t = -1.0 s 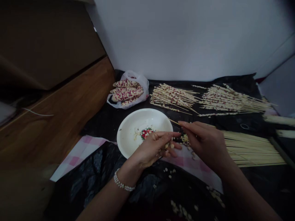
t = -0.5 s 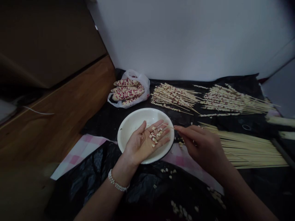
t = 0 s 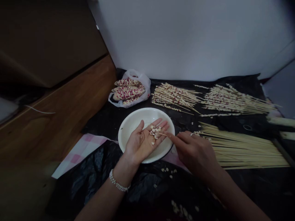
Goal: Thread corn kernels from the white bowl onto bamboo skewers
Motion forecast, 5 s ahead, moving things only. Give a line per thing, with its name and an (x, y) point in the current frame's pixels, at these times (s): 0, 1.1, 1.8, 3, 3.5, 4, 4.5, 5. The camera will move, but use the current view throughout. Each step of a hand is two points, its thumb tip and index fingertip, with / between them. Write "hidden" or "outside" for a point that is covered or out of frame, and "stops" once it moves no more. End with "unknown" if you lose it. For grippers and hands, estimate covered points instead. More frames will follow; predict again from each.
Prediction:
handful of corn kernels: (155, 133) (155, 134) (153, 139) stops
left hand: (146, 121)/(160, 120) (156, 134)/(159, 121) (155, 129)/(155, 124) (156, 129)/(157, 126) (156, 130)/(155, 125) (155, 130)/(155, 125) (157, 130)/(156, 125) (160, 132)/(160, 128)

